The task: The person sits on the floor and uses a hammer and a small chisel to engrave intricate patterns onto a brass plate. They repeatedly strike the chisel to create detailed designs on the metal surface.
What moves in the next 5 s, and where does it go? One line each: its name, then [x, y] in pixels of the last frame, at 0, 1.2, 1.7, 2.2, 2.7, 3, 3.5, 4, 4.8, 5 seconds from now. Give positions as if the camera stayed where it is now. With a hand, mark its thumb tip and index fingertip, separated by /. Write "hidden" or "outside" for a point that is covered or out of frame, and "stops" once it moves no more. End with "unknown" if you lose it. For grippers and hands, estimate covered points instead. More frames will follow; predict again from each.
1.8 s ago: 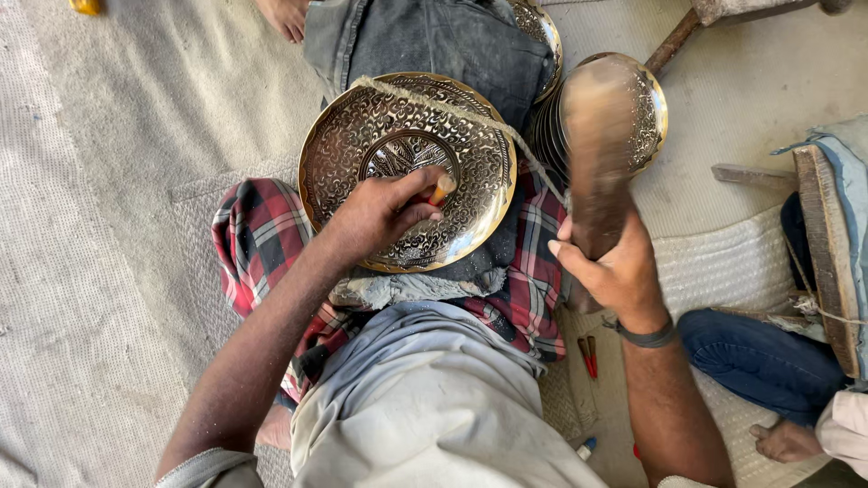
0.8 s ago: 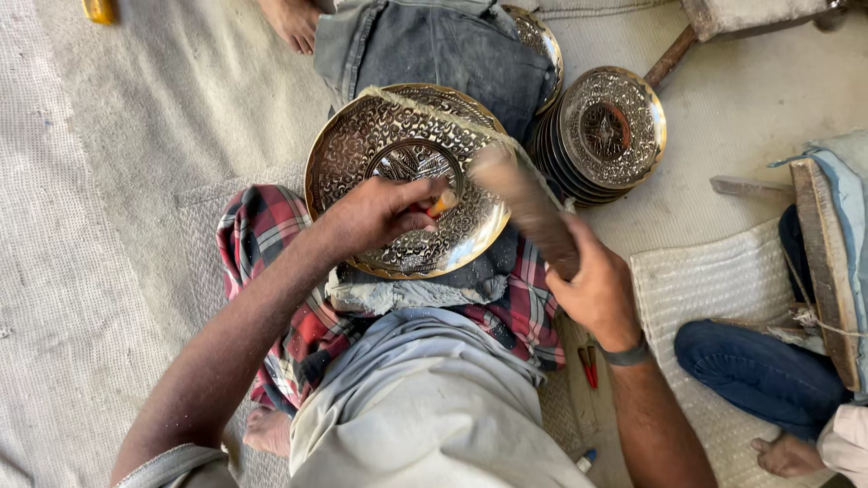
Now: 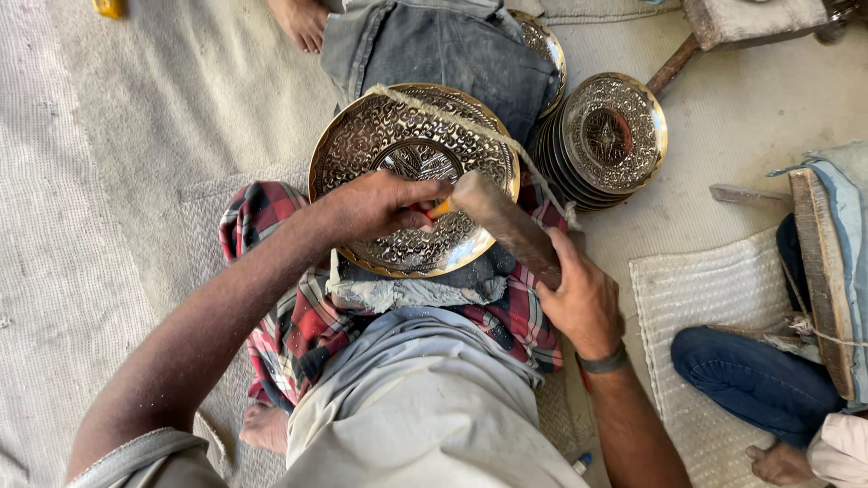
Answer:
wooden mallet stick: [510, 230] [537, 83] [556, 196] [548, 218] [547, 207] [561, 205] [536, 218] [573, 217] [602, 223] [609, 232]
small orange-handled chisel: [438, 209] [421, 203] [459, 198] [464, 200] [464, 202] [463, 206] [460, 204] [463, 207] stops
large engraved brass plate: [414, 180] [434, 180] stops
left hand: [432, 227]/[456, 190] [431, 226]/[421, 186] [463, 219]/[461, 173] [467, 219]/[466, 175] [466, 224]/[468, 181] [466, 224]/[468, 181] [462, 224]/[469, 190] [459, 230]/[470, 191] [453, 232]/[468, 197] [452, 232]/[474, 195]
right hand: [542, 280]/[557, 230] [520, 155]/[563, 98] [562, 249]/[595, 200] [587, 268]/[600, 210] [588, 265]/[602, 212] [581, 269]/[601, 220] [574, 275]/[588, 222] [561, 276]/[585, 237] [551, 280]/[578, 241] [550, 280]/[576, 253]

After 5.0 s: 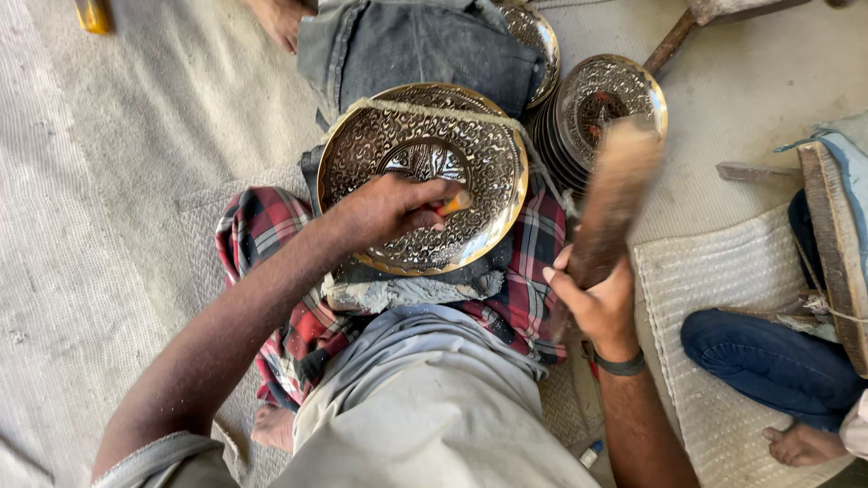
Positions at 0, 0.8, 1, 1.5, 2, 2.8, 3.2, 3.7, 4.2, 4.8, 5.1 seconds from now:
wooden mallet stick: [605, 217] [560, 230] [511, 241] [590, 241] [568, 220] [566, 146] [541, 180] [539, 203] [542, 201] [525, 220] [527, 221]
small orange-handled chisel: [449, 206] [447, 211] [442, 214] [442, 210] [424, 136] [447, 197] [452, 193] [452, 197] [452, 196] [449, 203] [447, 206]
left hand: [444, 228]/[464, 189] [436, 234]/[463, 197] [435, 236]/[463, 201] [432, 234]/[462, 199] [420, 160]/[429, 126] [454, 220]/[450, 173] [455, 217]/[455, 175] [456, 220]/[460, 181] [453, 221]/[458, 184] [449, 224]/[458, 184] [445, 222]/[460, 184]
right hand: [548, 269]/[572, 240] [539, 283]/[557, 250] [536, 283]/[557, 243] [529, 283]/[558, 256] [512, 264]/[546, 231] [522, 209]/[554, 167] [569, 243]/[577, 189] [580, 252]/[593, 197] [570, 263]/[585, 214] [562, 265]/[580, 217] [557, 272]/[569, 222]

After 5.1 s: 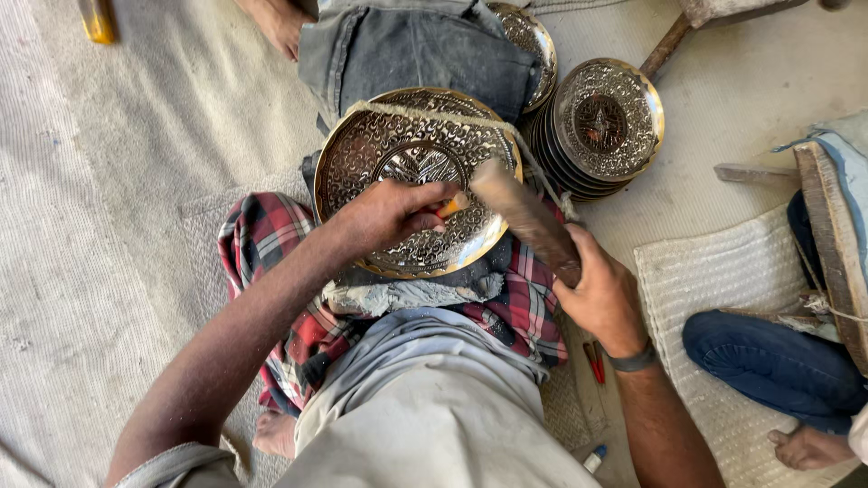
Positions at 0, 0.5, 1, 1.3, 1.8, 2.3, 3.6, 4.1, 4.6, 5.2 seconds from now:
wooden mallet stick: [529, 224] [544, 218] [616, 226] [618, 228] [538, 228] [535, 86] [586, 196] [555, 212] [526, 226] [534, 228]
small orange-handled chisel: [449, 207] [450, 205] [448, 208] [446, 209] [432, 195] [416, 204] [458, 204] [458, 208] [457, 210] [452, 213]
left hand: [447, 224]/[463, 186] [443, 226]/[464, 190] [438, 231]/[461, 196] [435, 231]/[461, 198] [432, 205]/[443, 188] [427, 226]/[415, 184] [460, 225]/[466, 185] [459, 229]/[465, 192] [455, 231]/[461, 199] [449, 231]/[470, 197]
right hand: [558, 275]/[571, 224] [547, 279]/[567, 233] [546, 273]/[569, 246] [543, 277]/[560, 266] [517, 277]/[544, 243] [513, 164]/[539, 119] [576, 262]/[597, 210] [571, 272]/[584, 219] [565, 278]/[576, 228] [557, 282]/[572, 237]

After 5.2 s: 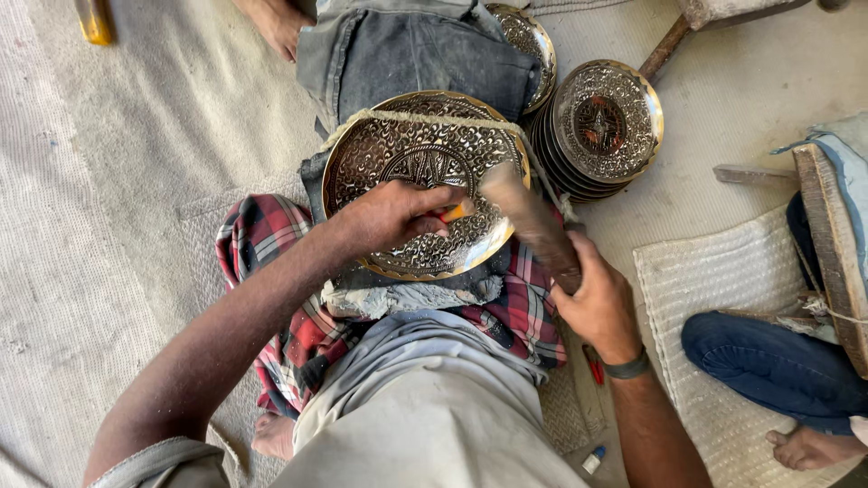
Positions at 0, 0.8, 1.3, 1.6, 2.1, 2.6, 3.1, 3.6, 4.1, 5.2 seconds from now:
wooden mallet stick: [534, 228] [515, 240] [605, 236] [589, 239] [579, 225] [514, 75] [548, 171] [539, 206] [524, 210] [521, 219]
small orange-handled chisel: [453, 213] [449, 216] [450, 216] [448, 217] [437, 155] [401, 208] [441, 197] [444, 194] [442, 206] [443, 209]
left hand: [450, 231]/[471, 197] [445, 240]/[465, 206] [440, 240]/[468, 204] [437, 243]/[466, 211] [433, 181]/[439, 143] [409, 230]/[396, 192] [443, 223]/[448, 180] [446, 219]/[451, 179] [445, 225]/[453, 183] [441, 230]/[457, 187]
right hand: [558, 281]/[573, 236] [544, 292]/[561, 244] [545, 280]/[571, 253] [542, 282]/[561, 266] [522, 260]/[558, 232] [500, 157]/[525, 107] [559, 225]/[583, 174] [567, 252]/[576, 197] [563, 259]/[572, 205] [551, 278]/[565, 225]

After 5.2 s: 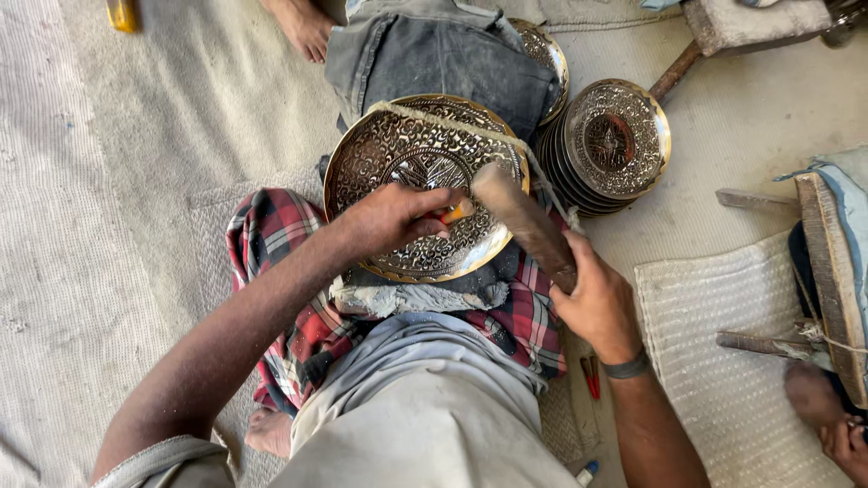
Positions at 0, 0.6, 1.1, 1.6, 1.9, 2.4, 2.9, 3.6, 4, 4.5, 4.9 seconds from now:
wooden mallet stick: [528, 228] [538, 231] [516, 243] [598, 243] [601, 241] [559, 237] [574, 104] [581, 238] [572, 218] [648, 212] [551, 228]
small orange-handled chisel: [453, 213] [452, 217] [451, 220] [450, 215] [449, 219] [434, 155] [432, 217] [471, 214] [478, 206] [475, 211] [470, 216]
large engraved brass plate: [426, 188] [426, 188] [426, 188] [426, 188] [426, 188] [426, 188] [442, 193] stops
left hand: [451, 233]/[468, 192] [446, 236]/[466, 198] [443, 242]/[465, 208] [437, 240]/[463, 208] [435, 244]/[464, 210] [433, 182]/[441, 152] [440, 239]/[432, 198] [477, 232]/[477, 205] [475, 232]/[484, 192] [472, 232]/[482, 192] [468, 236]/[481, 199]
right hand: [555, 288]/[572, 236] [552, 283]/[568, 238] [547, 291]/[562, 247] [544, 282]/[569, 264] [543, 285]/[560, 275] [513, 274]/[546, 247] [531, 173]/[566, 138] [607, 268]/[605, 215] [596, 280]/[616, 226] [586, 267]/[610, 238] [579, 284]/[595, 237]

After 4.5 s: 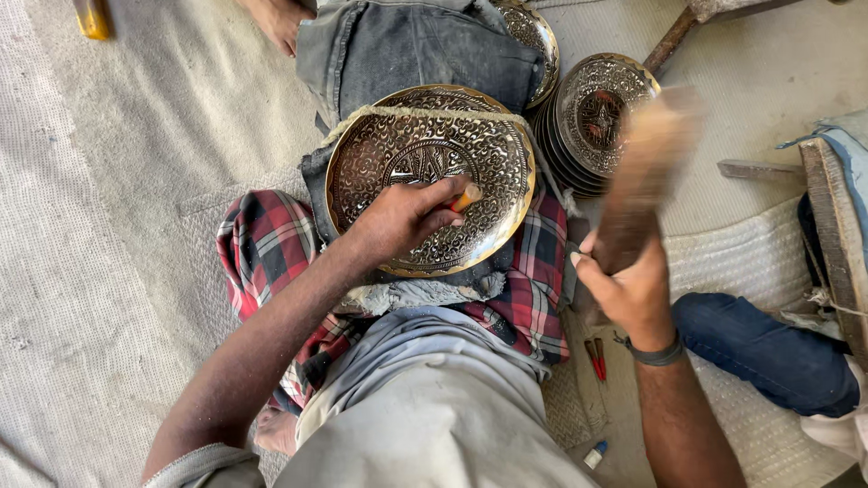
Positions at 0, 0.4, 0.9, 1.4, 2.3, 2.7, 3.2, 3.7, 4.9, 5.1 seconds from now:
wooden mallet stick: [637, 190] [541, 213] [532, 224] [628, 221] [601, 232] [530, 248] [512, 248] [569, 152] [631, 198] [598, 193]
small orange-handled chisel: [461, 202] [457, 207] [455, 209] [456, 207] [452, 214] [447, 219] [445, 219] [415, 175] [455, 201] [453, 206]
left hand: [459, 223]/[467, 182] [456, 228]/[467, 189] [454, 231]/[467, 193] [450, 231]/[467, 198] [445, 239]/[469, 205] [441, 238]/[471, 206] [435, 233]/[464, 207] [421, 196]/[411, 151] [455, 224]/[462, 186] [454, 227]/[460, 187]
right hand: [578, 251]/[601, 219] [573, 268]/[587, 219] [564, 276]/[576, 228] [559, 268]/[579, 256] [547, 275]/[566, 262] [540, 288]/[561, 250] [535, 293]/[554, 252] [521, 207]/[565, 162] [575, 260]/[589, 225] [577, 252]/[596, 207]

